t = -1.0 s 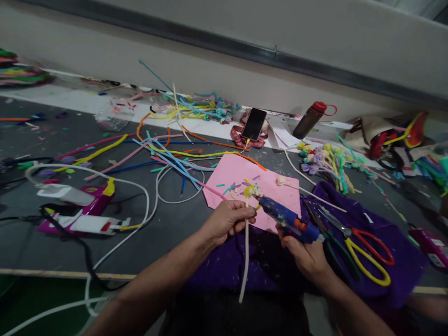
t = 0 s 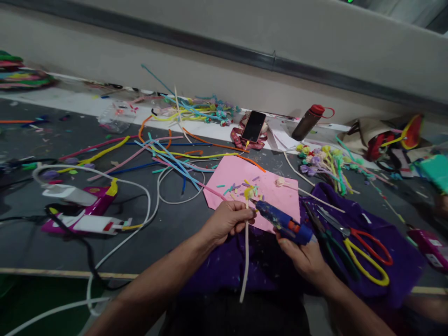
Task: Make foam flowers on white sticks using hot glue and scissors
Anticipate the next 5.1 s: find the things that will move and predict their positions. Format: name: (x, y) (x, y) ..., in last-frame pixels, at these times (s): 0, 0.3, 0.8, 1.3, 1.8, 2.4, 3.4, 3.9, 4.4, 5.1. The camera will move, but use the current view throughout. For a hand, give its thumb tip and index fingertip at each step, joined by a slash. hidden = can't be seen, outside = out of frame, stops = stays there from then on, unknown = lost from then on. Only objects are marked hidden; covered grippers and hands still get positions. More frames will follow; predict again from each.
white stick with yellow flower: (247, 245) (241, 249) (240, 256) (236, 259) (234, 265) (222, 268) (220, 269) (219, 267) (239, 236) (240, 231)
blue hot glue gun: (286, 224) (298, 225) (278, 241) (278, 241) (278, 241) (278, 241) (278, 241) (278, 241) hidden hidden
left hand: (256, 212)/(251, 220) (256, 211)/(250, 221) (262, 223)/(258, 231) (261, 225)/(257, 231) (262, 228)/(259, 235) (263, 229)/(264, 240) (263, 232)/(262, 243) (261, 224)/(261, 235) (243, 196)/(251, 198) (242, 194)/(241, 201)
right hand: (280, 240)/(277, 237) (292, 241)/(293, 231) (280, 228)/(273, 223) (268, 223)/(265, 224) (270, 228)/(266, 229) (276, 217)/(273, 216) (271, 219)/(272, 220) (277, 217)/(270, 213) (245, 216)/(243, 224) (245, 209)/(250, 218)

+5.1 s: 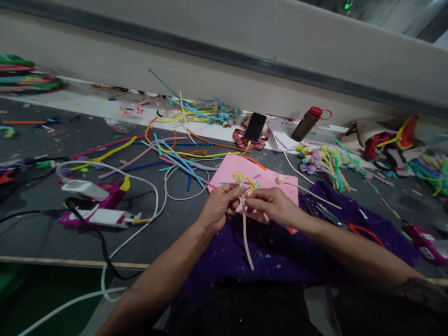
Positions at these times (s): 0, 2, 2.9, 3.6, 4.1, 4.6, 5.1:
white stick with yellow flower: (244, 222) (244, 238) (247, 235) (246, 234) (244, 237) (239, 233) (234, 225)
blue hot glue gun: hidden hidden (286, 206) (282, 206) (282, 208) (295, 217) (282, 227)
left hand: (245, 188)/(244, 195) (247, 196)/(249, 202) (250, 193)/(249, 202) (250, 193)/(249, 201) (251, 192)/(249, 201) (247, 191)/(246, 199) (242, 186)/(242, 191)

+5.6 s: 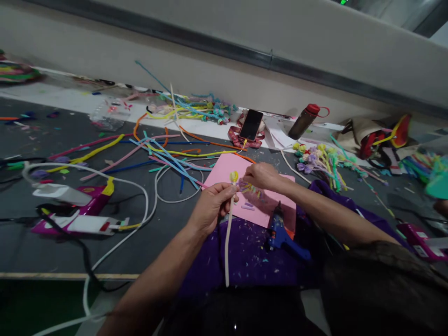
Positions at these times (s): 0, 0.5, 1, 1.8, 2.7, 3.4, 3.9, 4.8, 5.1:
white stick with yellow flower: (228, 230) (227, 233) (234, 243) (233, 245) (230, 251) (216, 253) stops
left hand: (237, 187)/(238, 194) (236, 187)/(238, 194) (247, 197)/(245, 207) (248, 200)/(243, 209) (247, 198)/(243, 209) (250, 203)/(251, 210) (252, 207)/(250, 213) stops
right hand: (246, 178)/(248, 178) (253, 175)/(251, 178) (253, 197)/(251, 198) (251, 202)/(253, 207) (257, 196)/(252, 196) (265, 194)/(263, 197) (261, 195)/(258, 198) stops

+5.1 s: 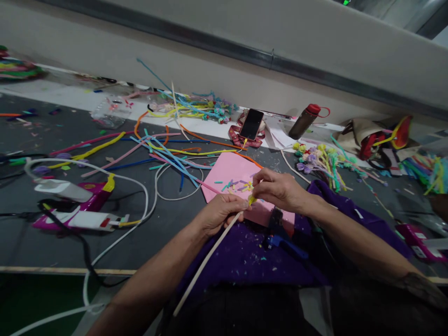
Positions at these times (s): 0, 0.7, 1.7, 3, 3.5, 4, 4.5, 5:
white stick with yellow flower: (211, 252) (235, 234) (233, 235) (228, 233) (228, 228) (232, 227) (236, 230) (237, 231)
blue hot glue gun: (277, 237) (277, 237) (277, 237) (277, 237) (277, 237) (278, 228) (299, 222) (329, 220)
left hand: (250, 205)/(250, 211) (248, 197)/(245, 202) (248, 200)/(244, 205) (241, 192)/(241, 195) (242, 194)/(233, 196) (242, 192)/(236, 195) (243, 194)/(241, 198) (245, 194)/(245, 202)
right hand: (258, 196)/(255, 197) (255, 196)/(256, 196) (245, 196)/(249, 199) (267, 207)/(271, 208) (276, 194)/(276, 196) (284, 242)/(287, 228) (302, 238)/(297, 231) (322, 226)/(304, 226)

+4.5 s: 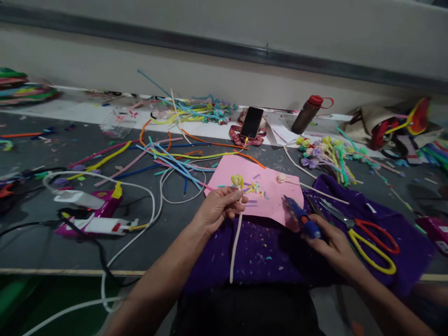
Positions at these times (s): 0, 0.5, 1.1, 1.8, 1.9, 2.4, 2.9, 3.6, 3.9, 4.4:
blue hot glue gun: (303, 219) (332, 217) (284, 209) (277, 210) (276, 210) (277, 210) (277, 209) (276, 209) (294, 218) (284, 226)
right hand: (308, 236)/(302, 229) (327, 223)/(309, 224) (282, 229)/(275, 234) (277, 226)/(275, 237) (277, 228)/(276, 239) (278, 228)/(277, 238) (278, 227)/(279, 239) (278, 227)/(277, 240) (294, 236)/(290, 236) (296, 237)/(294, 223)

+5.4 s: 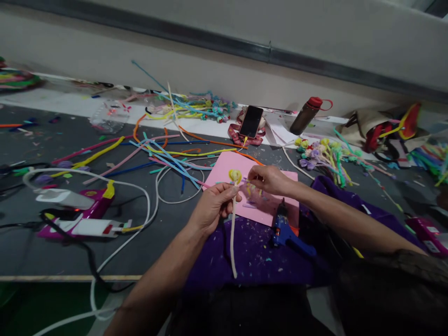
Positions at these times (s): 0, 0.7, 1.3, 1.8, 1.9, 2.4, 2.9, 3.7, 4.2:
white stick with yellow flower: (232, 224) (232, 233) (232, 232) (234, 230) (236, 232) (235, 235) (232, 229) (231, 228) (225, 222)
left hand: (238, 188)/(239, 198) (238, 191)/(239, 200) (238, 189)/(240, 199) (238, 189)/(239, 197) (238, 189)/(239, 198) (237, 188)/(239, 200) (236, 187)/(236, 198) (237, 188)/(236, 199) (227, 187)/(224, 190)
right hand: (252, 181)/(248, 180) (250, 186)/(246, 185) (244, 183)/(244, 185) (239, 184)/(241, 190) (240, 186)/(241, 191) (246, 179)/(248, 187) (259, 186)/(259, 187) (246, 197)/(244, 194) (249, 189)/(245, 189)

